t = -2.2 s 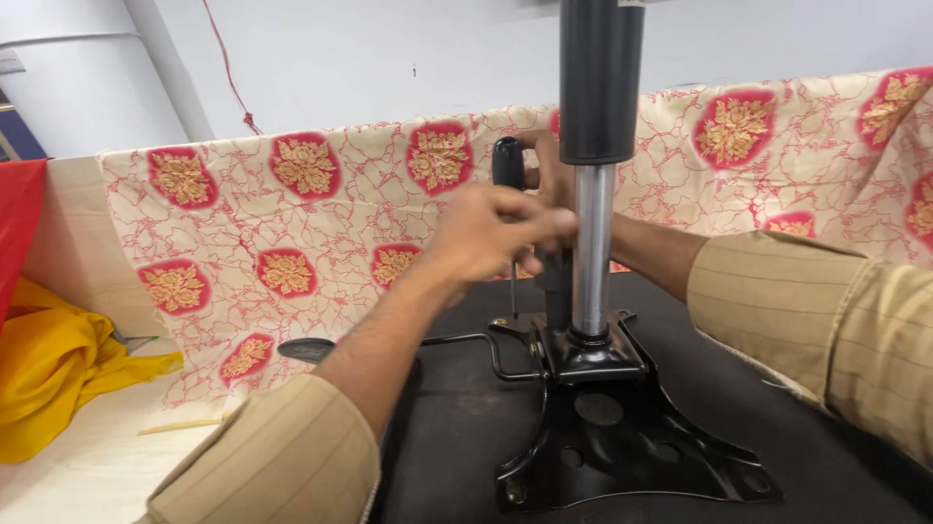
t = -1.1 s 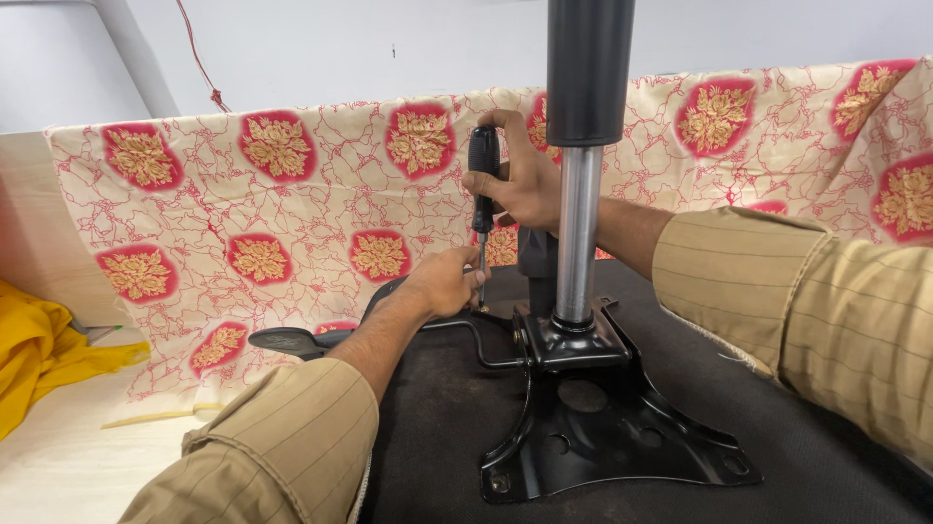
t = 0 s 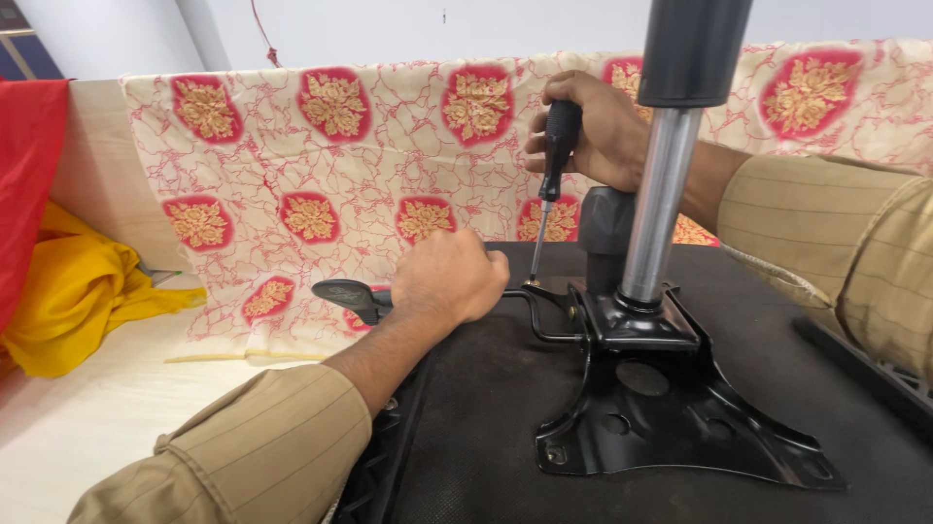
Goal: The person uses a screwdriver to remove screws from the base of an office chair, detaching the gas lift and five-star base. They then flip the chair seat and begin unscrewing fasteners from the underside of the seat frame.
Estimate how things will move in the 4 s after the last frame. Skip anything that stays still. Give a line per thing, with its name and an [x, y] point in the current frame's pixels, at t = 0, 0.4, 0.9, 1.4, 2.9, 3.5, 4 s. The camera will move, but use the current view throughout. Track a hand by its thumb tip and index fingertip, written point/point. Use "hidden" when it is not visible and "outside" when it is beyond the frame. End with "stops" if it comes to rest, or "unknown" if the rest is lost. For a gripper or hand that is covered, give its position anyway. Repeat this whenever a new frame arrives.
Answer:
black-handled screwdriver: [551, 180] [547, 175] [547, 179] [529, 177] [545, 184] [541, 180] [536, 186]
right hand: [555, 86]/[545, 95] [543, 57]/[535, 95] [535, 82]/[542, 106] [530, 61]/[515, 91] [531, 49]/[546, 106] [540, 56]/[533, 101] [520, 63]/[533, 94]

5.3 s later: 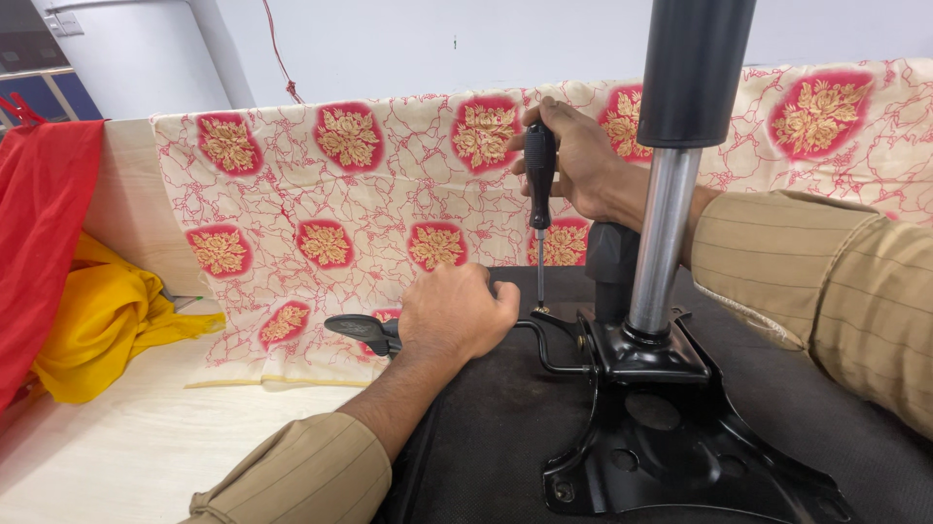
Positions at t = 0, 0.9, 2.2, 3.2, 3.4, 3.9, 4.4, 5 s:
right hand: [545, 103]/[526, 128] [555, 111]/[529, 120] [530, 117]/[530, 128] [543, 104]/[538, 125] [539, 115]/[548, 123] [552, 101]/[524, 117] [534, 112]/[533, 125] [555, 104]/[528, 116]

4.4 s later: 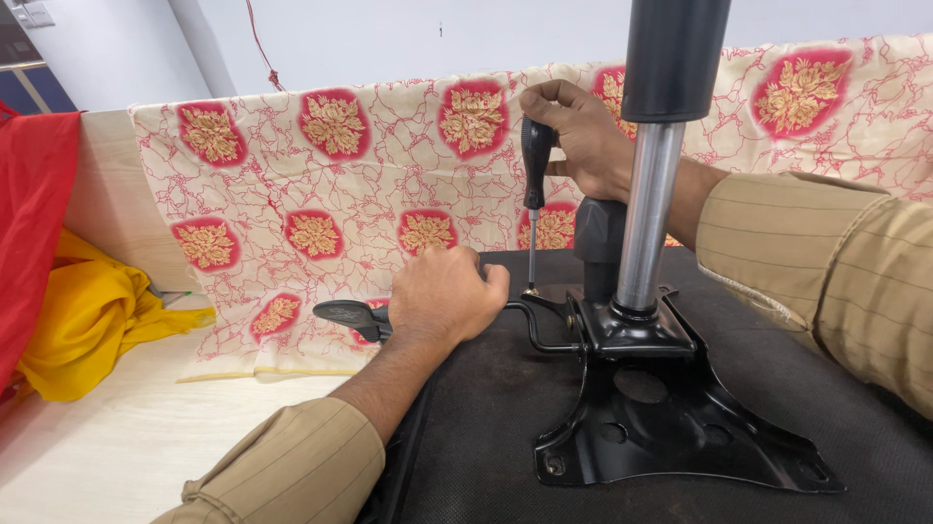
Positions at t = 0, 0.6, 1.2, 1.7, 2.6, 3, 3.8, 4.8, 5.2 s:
right hand: [523, 95]/[521, 108] [544, 86]/[516, 99] [533, 96]/[518, 108] [537, 90]/[520, 106] [522, 93]/[520, 99] [527, 95]/[519, 98] [524, 99]/[521, 100] [531, 97]/[523, 96] [520, 108]/[532, 93]

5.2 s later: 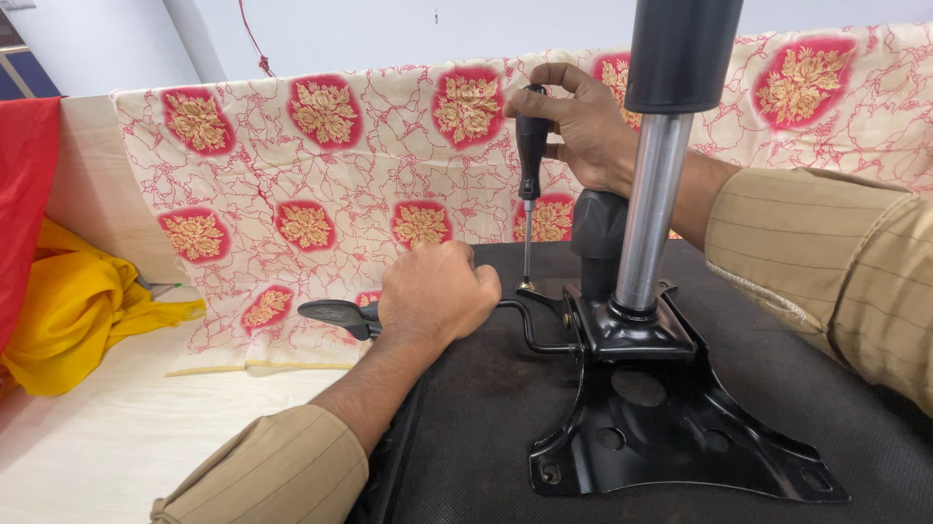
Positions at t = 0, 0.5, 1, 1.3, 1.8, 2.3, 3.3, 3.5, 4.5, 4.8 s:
right hand: [515, 98]/[527, 83] [524, 90]/[518, 83] [513, 85]/[523, 85] [520, 90]/[521, 87] [515, 89]/[526, 85] [548, 82]/[526, 84] [536, 74]/[518, 85] [517, 92]/[521, 85] [523, 94]/[528, 86] [532, 83]/[516, 86]

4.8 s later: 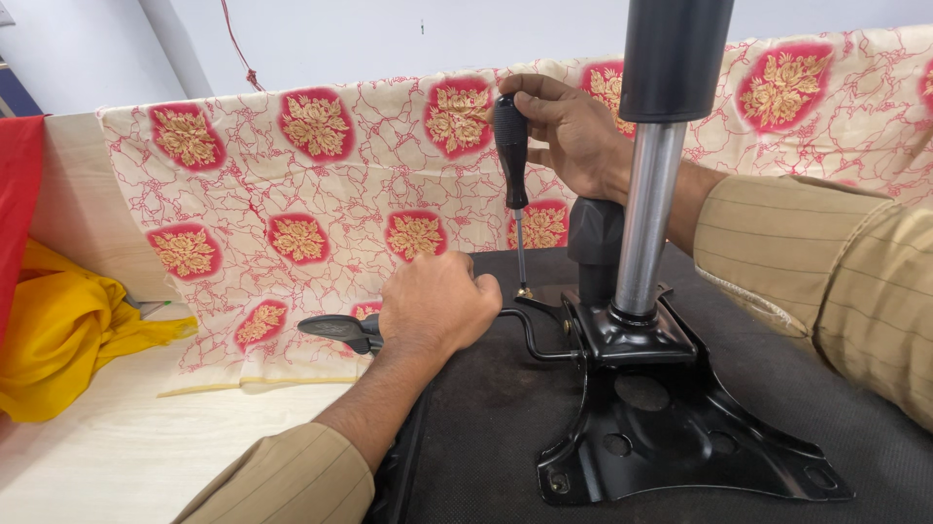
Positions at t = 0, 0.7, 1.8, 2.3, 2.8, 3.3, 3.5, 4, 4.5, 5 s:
right hand: [517, 92]/[502, 95] [513, 95]/[505, 96] [527, 83]/[512, 96] [519, 91]/[498, 97] [521, 85]/[512, 97] [524, 81]/[511, 95] [508, 97]/[510, 93] [527, 81]/[502, 89] [528, 84]/[502, 94] [532, 68]/[514, 97]

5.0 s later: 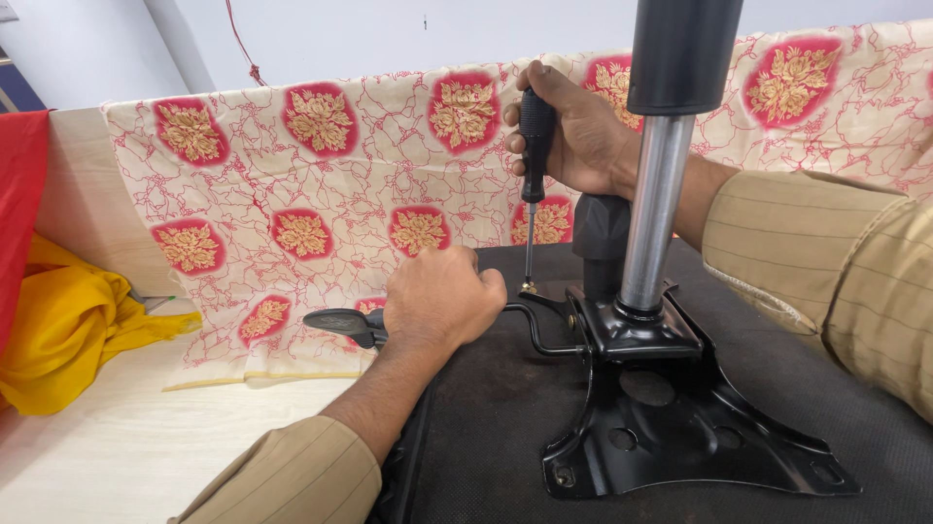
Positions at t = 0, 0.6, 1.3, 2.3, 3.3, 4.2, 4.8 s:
left hand: [486, 275]/[466, 278] [487, 275]/[467, 279] [504, 259]/[501, 267] [557, 196]/[532, 197] [544, 179]/[535, 187] [543, 220]/[538, 219] [547, 220]/[547, 214]
right hand: [538, 63]/[520, 93] [538, 68]/[511, 81] [530, 81]/[511, 88] [535, 80]/[503, 99] [531, 74]/[496, 94] [542, 69]/[506, 83] [556, 64]/[529, 75]

